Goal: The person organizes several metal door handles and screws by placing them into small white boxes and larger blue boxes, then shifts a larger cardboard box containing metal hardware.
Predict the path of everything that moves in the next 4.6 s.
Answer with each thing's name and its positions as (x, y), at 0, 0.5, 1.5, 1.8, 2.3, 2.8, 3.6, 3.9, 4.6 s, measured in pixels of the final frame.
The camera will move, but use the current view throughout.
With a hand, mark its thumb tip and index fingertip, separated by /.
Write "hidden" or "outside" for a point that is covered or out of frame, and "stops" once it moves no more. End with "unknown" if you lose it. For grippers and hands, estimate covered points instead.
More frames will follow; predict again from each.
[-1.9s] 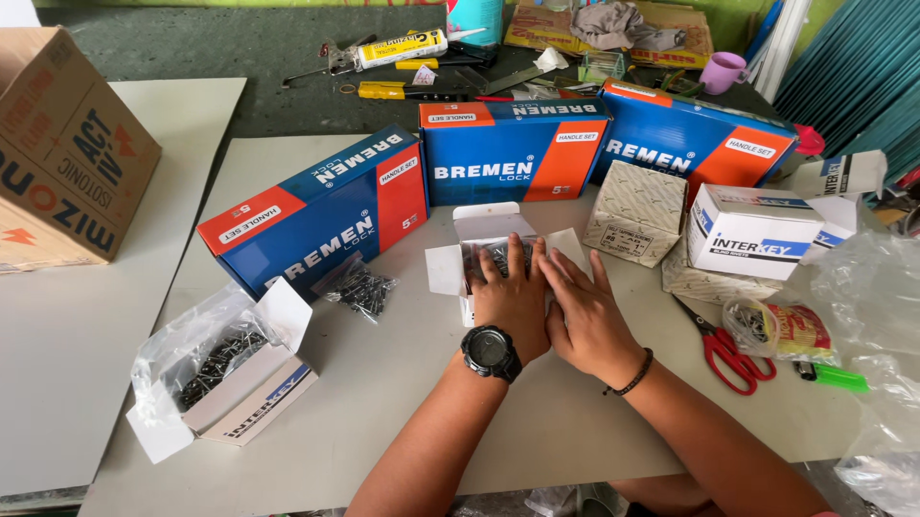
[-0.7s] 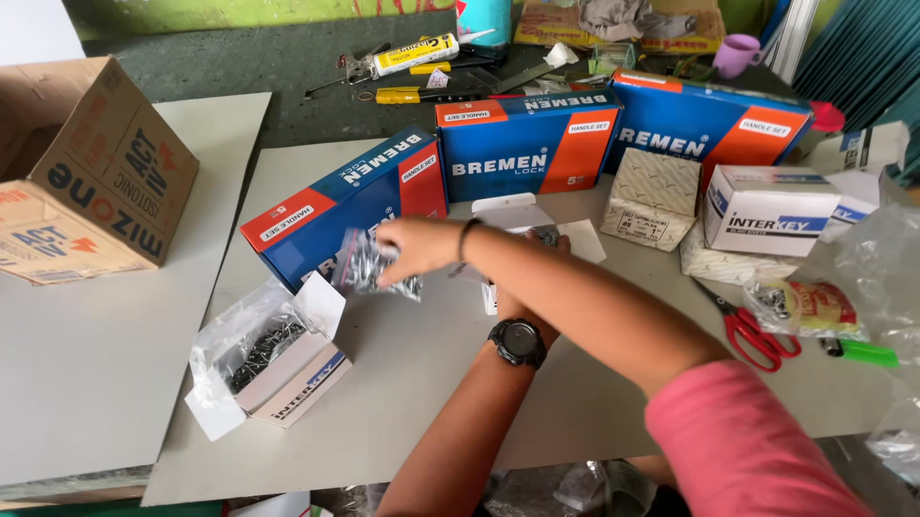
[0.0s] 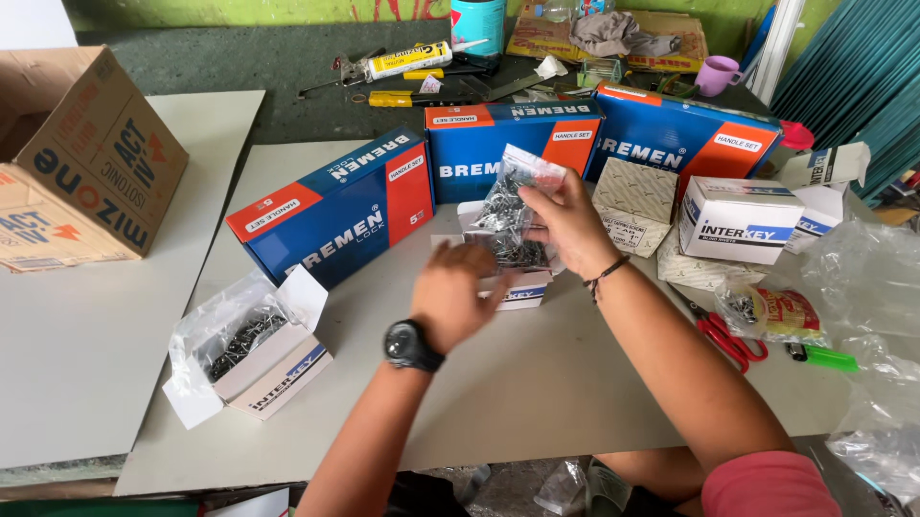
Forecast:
small clear bag of metal rivets: (513, 205) (496, 247) (520, 247) (518, 237) (514, 217) stops
left hand: (514, 284)/(497, 283) (480, 253)/(478, 226) (532, 324)/(513, 237) (524, 317)/(511, 239) (520, 322)/(511, 240) (497, 301)/(503, 276) (507, 295)/(514, 258) (507, 293)/(513, 260) (509, 266)/(511, 263)
right hand: (523, 199)/(543, 184) (516, 257)/(526, 230) (520, 280)/(521, 241) (514, 303)/(516, 253) (512, 308)/(514, 257) (519, 308)/(514, 256) (522, 301)/(509, 248) (513, 314)/(516, 257) (518, 258)/(514, 257)

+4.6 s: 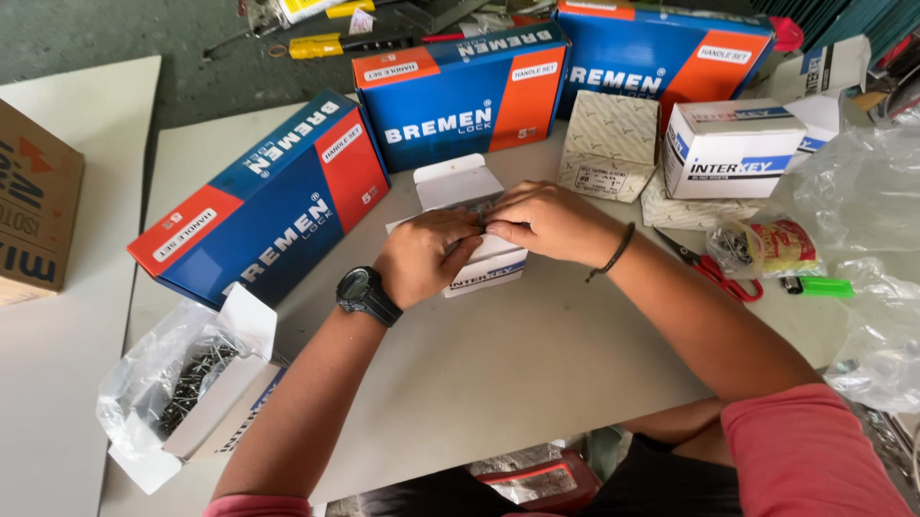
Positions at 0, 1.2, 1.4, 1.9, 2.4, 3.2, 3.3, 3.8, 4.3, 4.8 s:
white Interkey rivet box: (476, 247) (470, 229) (473, 228) (472, 240) (475, 239) (476, 244) (478, 245) stops
left hand: (482, 248)/(484, 242) (505, 286)/(496, 235) (514, 276)/(495, 235) (462, 333)/(423, 352) (453, 286)/(426, 204) (470, 237)/(472, 233) (468, 238)/(470, 232) (469, 247)/(427, 174) (480, 249)/(486, 230) (472, 263)/(483, 232)
right hand: (491, 235)/(487, 232) (484, 290)/(487, 219) (500, 285)/(491, 222) (503, 276)/(485, 228) (506, 280)/(484, 229) (490, 229)/(487, 225) (495, 229)/(495, 200) (509, 243)/(503, 208) (512, 258)/(493, 242) (513, 253)/(494, 241)

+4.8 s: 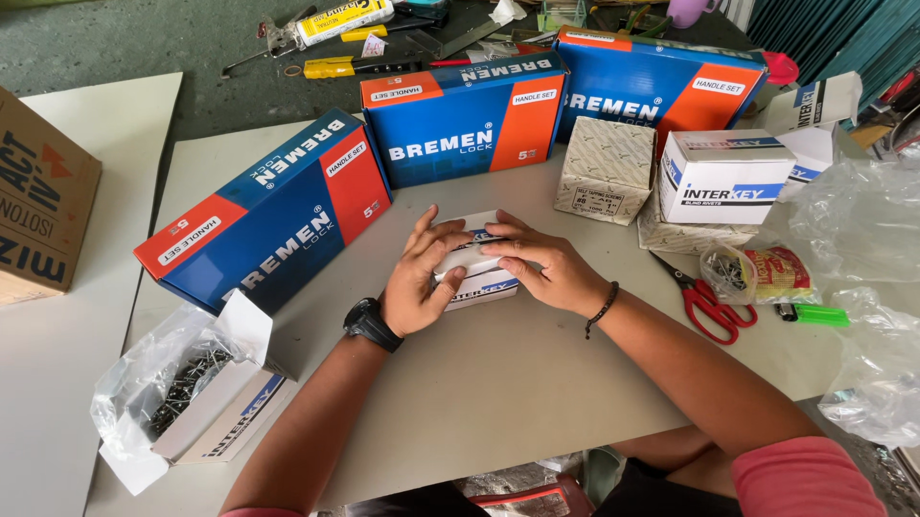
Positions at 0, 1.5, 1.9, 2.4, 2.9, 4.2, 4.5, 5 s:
white Interkey rivet box: (476, 261) (471, 262) (472, 272) (472, 272) (476, 261) (632, 131) (623, 133) (623, 133)
left hand: (462, 276)/(475, 247) (472, 300)/(466, 245) (470, 296)/(443, 242) (422, 143)/(364, 96) (457, 240)/(407, 241) (656, 184)/(663, 169) (700, 192)/(710, 158) (675, 205)/(704, 156)
right hand: (503, 268)/(485, 255) (488, 257)/(488, 244) (429, 239)/(454, 203) (464, 220)/(463, 187) (491, 244)/(496, 208) (748, 118)/(772, 111) (770, 137)/(782, 152) (764, 145)/(779, 160)

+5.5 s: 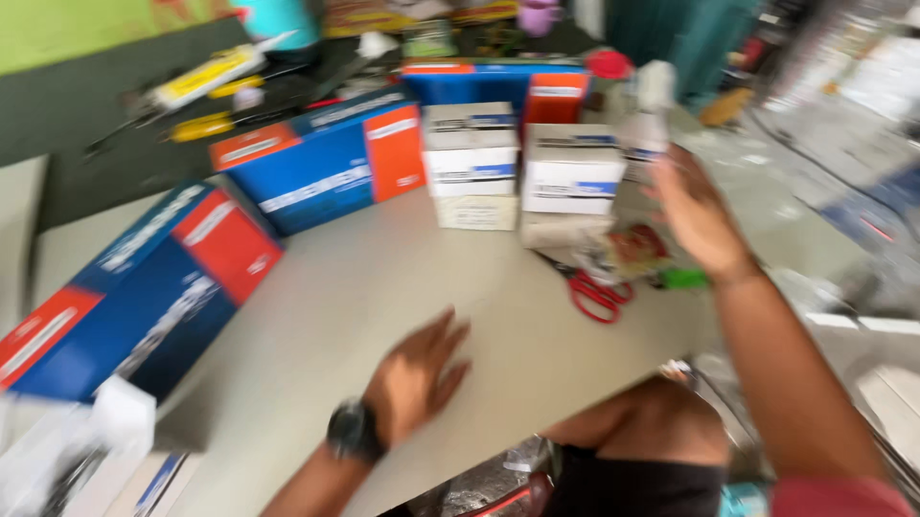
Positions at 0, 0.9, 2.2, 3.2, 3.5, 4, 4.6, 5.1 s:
white Interkey rivet box with plastic liner: (101, 467) (77, 503) (221, 472) (357, 313) (364, 283) (372, 267) (378, 257) (371, 263)
left hand: (465, 372)/(465, 334) outside outside (307, 301)/(334, 304) (352, 285)/(353, 287) (335, 265)/(350, 269) (365, 269)/(363, 268) (363, 265)/(343, 260)
right hand: (666, 173)/(659, 157) (255, 448)/(233, 403) (344, 498)/(322, 427) (369, 388)/(409, 315) (407, 261)/(414, 239) (418, 258)/(412, 238) (420, 258)/(416, 239) (452, 213)/(449, 178)

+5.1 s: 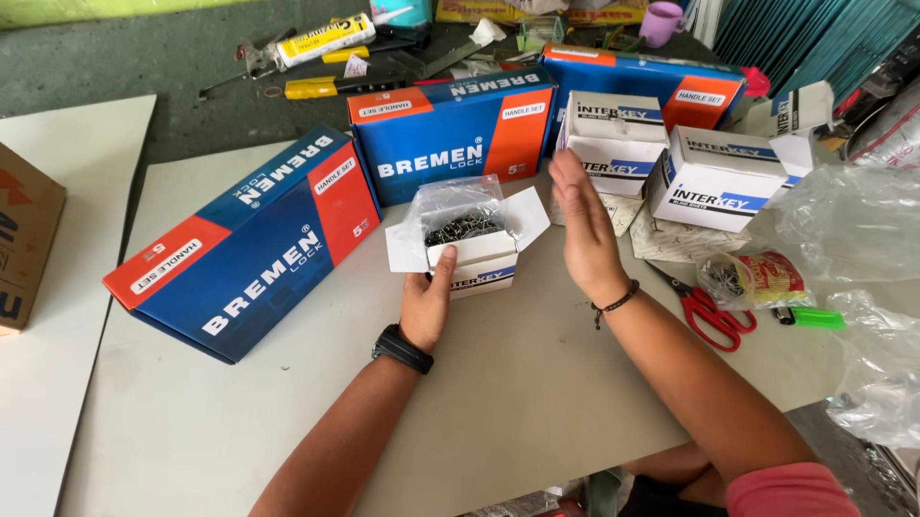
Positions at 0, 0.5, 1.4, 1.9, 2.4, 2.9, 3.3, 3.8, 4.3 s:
left hand: (463, 243)/(428, 237) (488, 283)/(448, 263) (494, 308)/(465, 242) (458, 284)/(426, 235) (467, 286)/(472, 263) (472, 301)/(475, 291) (472, 276)/(470, 263) (485, 270)/(477, 264) (348, 406)/(331, 364)
right hand: (570, 198)/(564, 162) (408, 226)/(423, 205) (474, 337)/(470, 283) (521, 266)/(511, 252) (511, 263)/(511, 266) (509, 270)/(510, 264) (498, 266)/(494, 257) (502, 269)/(493, 259) (519, 280)/(498, 263)

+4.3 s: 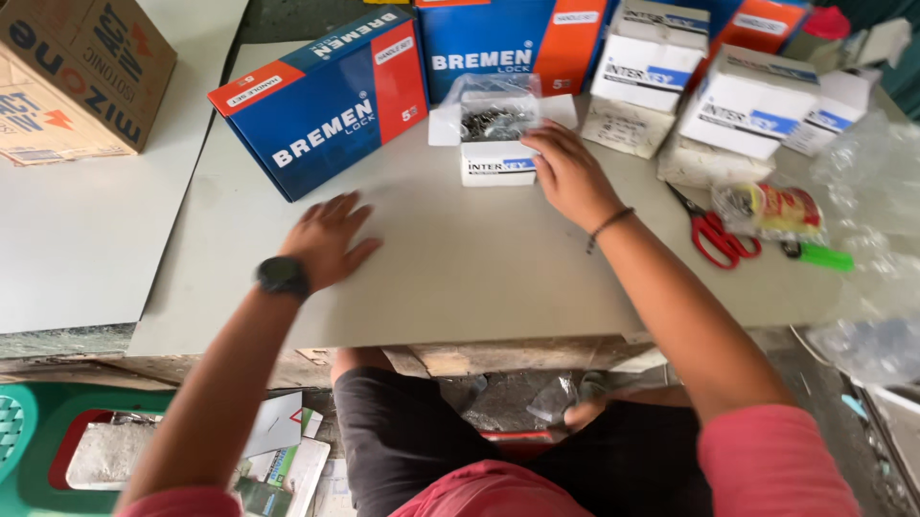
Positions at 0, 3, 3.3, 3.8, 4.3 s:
brown Mizone cardboard box: (75, 75) outside outside outside outside
left hand: (377, 248)/(369, 214) outside (20, 151)/(22, 151) (34, 170)/(45, 180) outside
right hand: (538, 165)/(522, 145) (508, 164)/(523, 145) stops

